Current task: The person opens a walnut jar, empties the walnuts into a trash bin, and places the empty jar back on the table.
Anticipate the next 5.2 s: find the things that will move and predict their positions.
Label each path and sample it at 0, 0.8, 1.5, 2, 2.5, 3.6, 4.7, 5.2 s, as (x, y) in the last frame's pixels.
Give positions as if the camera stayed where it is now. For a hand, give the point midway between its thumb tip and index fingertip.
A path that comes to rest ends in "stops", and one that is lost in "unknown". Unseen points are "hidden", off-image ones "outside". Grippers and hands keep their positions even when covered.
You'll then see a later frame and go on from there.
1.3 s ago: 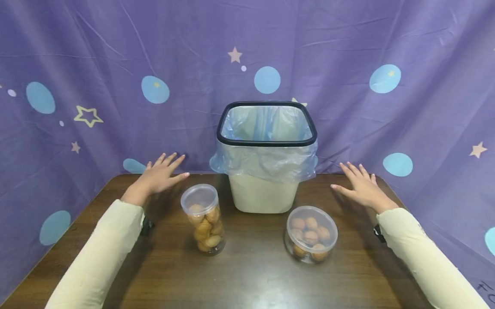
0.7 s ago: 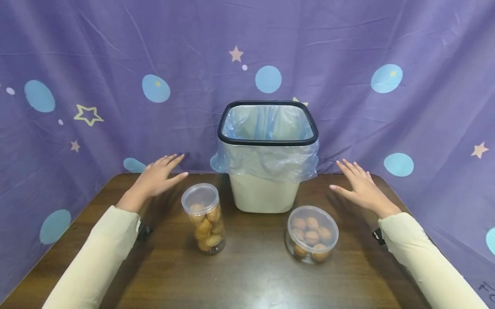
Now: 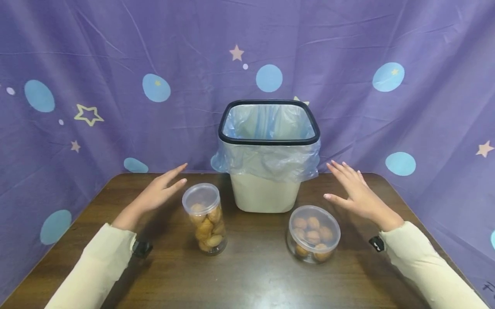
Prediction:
left hand: (180, 172) (183, 189) (187, 210) (190, 218) (195, 221) (199, 219) (199, 222) (201, 223)
right hand: (321, 180) (301, 197) (273, 208) (248, 212) (234, 205) (212, 195) (195, 197) (197, 199)

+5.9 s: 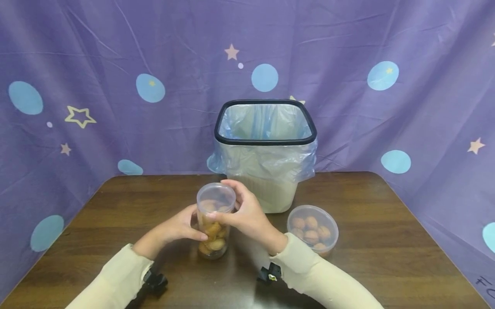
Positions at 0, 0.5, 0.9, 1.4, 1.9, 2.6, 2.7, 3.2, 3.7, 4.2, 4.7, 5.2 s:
tall clear plastic jar of walnuts: (214, 225) (223, 222) (229, 219) (237, 215) (244, 217) (248, 225) (247, 226) (245, 229) stops
clear plastic screw lid: (216, 199) (227, 196) (237, 190) (248, 187) (258, 189) (268, 198) (268, 200) (272, 209) (276, 211) stops
left hand: (206, 224) (216, 219) (222, 216) (230, 212) (237, 212) (246, 221) (244, 221) (243, 224) (247, 225) stops
right hand: (211, 198) (221, 196) (230, 191) (242, 187) (253, 187) (265, 197) (265, 199) (266, 208) stops

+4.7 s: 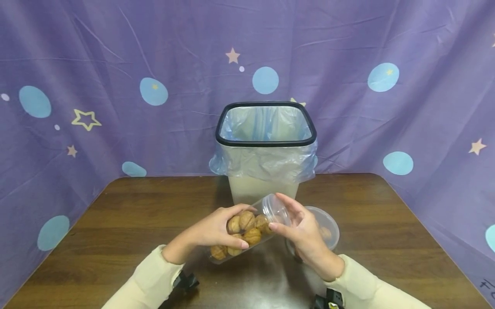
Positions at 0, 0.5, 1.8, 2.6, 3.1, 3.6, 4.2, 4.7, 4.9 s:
clear plastic screw lid: (277, 212) (277, 212) (275, 213) (271, 203) (274, 204) (274, 206) stops

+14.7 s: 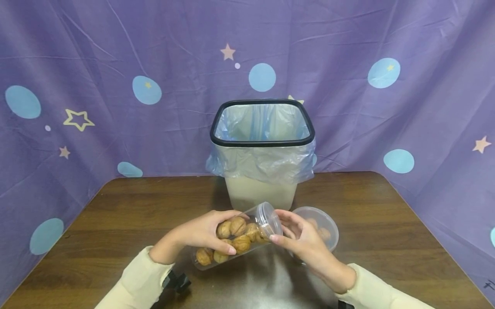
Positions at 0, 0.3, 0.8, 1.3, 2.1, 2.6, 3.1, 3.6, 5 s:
left hand: (237, 235) (237, 236) (237, 239) (236, 245) (240, 241) (239, 240) (238, 240) (238, 241) (237, 234)

